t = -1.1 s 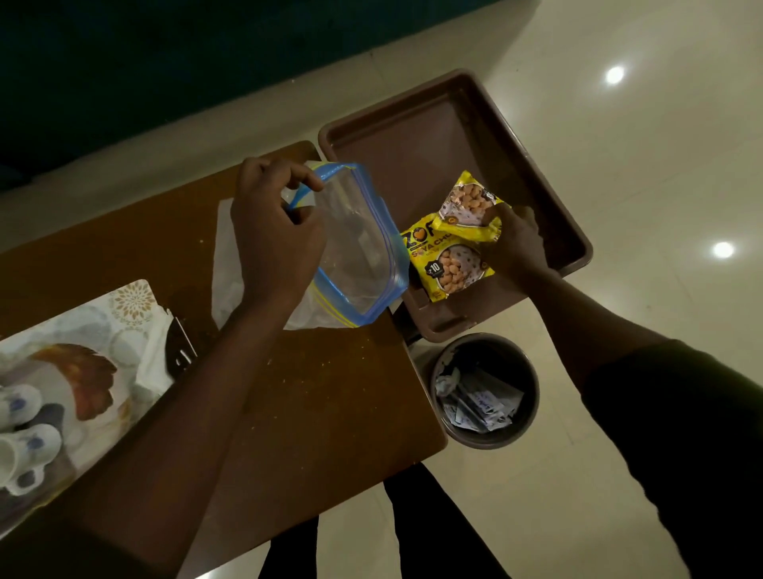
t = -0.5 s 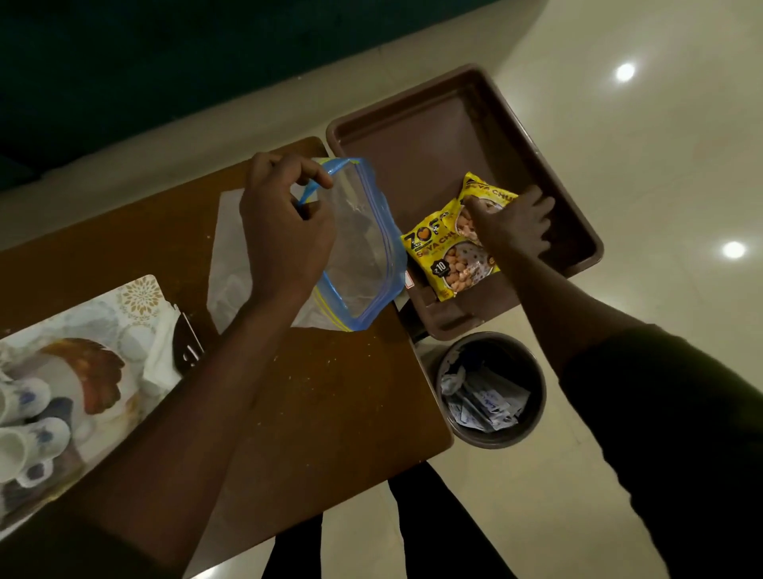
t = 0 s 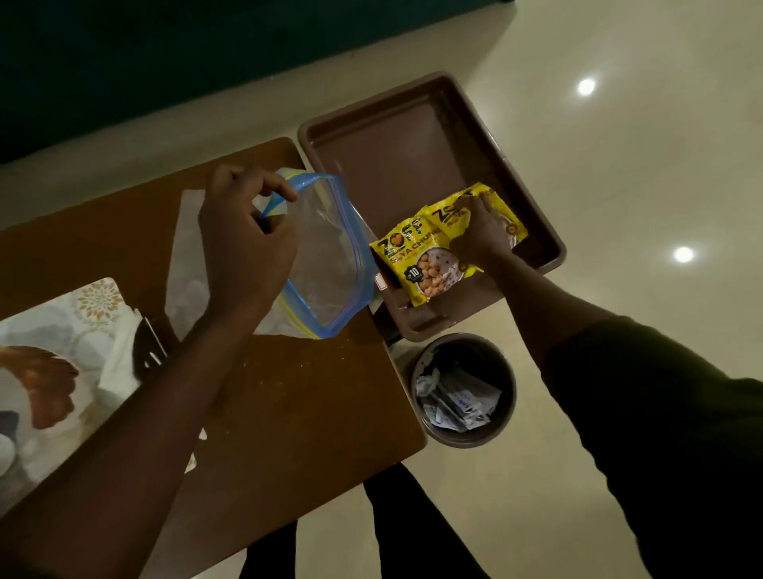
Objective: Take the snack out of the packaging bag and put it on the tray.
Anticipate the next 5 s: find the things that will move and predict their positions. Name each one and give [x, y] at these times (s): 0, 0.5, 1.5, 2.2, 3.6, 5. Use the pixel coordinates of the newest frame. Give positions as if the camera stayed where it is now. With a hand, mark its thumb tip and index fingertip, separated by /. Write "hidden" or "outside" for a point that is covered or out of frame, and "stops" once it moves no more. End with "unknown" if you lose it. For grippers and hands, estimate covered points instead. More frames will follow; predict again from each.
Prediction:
clear zip bag with blue seal: [292, 257] [293, 248] [336, 255] [333, 251] [349, 296] [451, 384]
left hand: [274, 221]/[291, 197] [269, 209]/[279, 175] [301, 277]/[278, 230] [285, 280]/[214, 191] [355, 301]/[361, 292] [464, 338]/[456, 334]
right hand: [450, 241]/[460, 206] [359, 217]/[374, 209] [376, 220]/[375, 200] [415, 251]/[445, 204] [359, 326]/[364, 305] [501, 370]/[508, 356]

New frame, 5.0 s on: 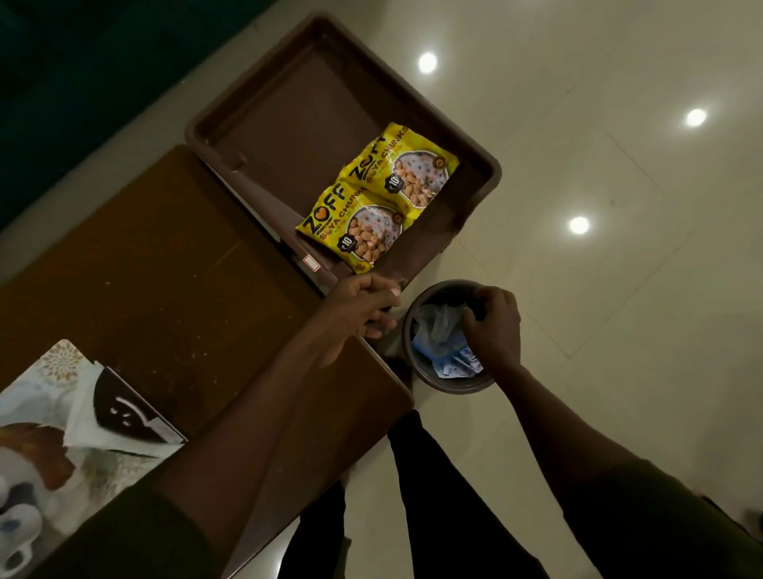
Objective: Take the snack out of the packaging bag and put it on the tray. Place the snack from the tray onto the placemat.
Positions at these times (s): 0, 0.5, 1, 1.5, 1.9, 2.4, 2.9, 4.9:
yellow soya chunks packet: [405, 171] [405, 171] [399, 173] [405, 173] [409, 174] [291, 108] [18, 244] [29, 473]
yellow soya chunks packet: [355, 224] [355, 224] [357, 222] [360, 215] [361, 217] [198, 177] outside outside
left hand: [400, 294]/[398, 292] [348, 271]/[344, 266] [358, 201]/[331, 218] [370, 211]/[334, 220] [359, 225]/[336, 202] [199, 194]/[170, 185] outside outside
right hand: [469, 311]/[475, 295] [452, 236]/[446, 224] [401, 157]/[410, 126] [406, 184]/[410, 156] [396, 171]/[402, 150] [273, 99]/[292, 81] outside/[17, 216] [20, 458]/[32, 442]

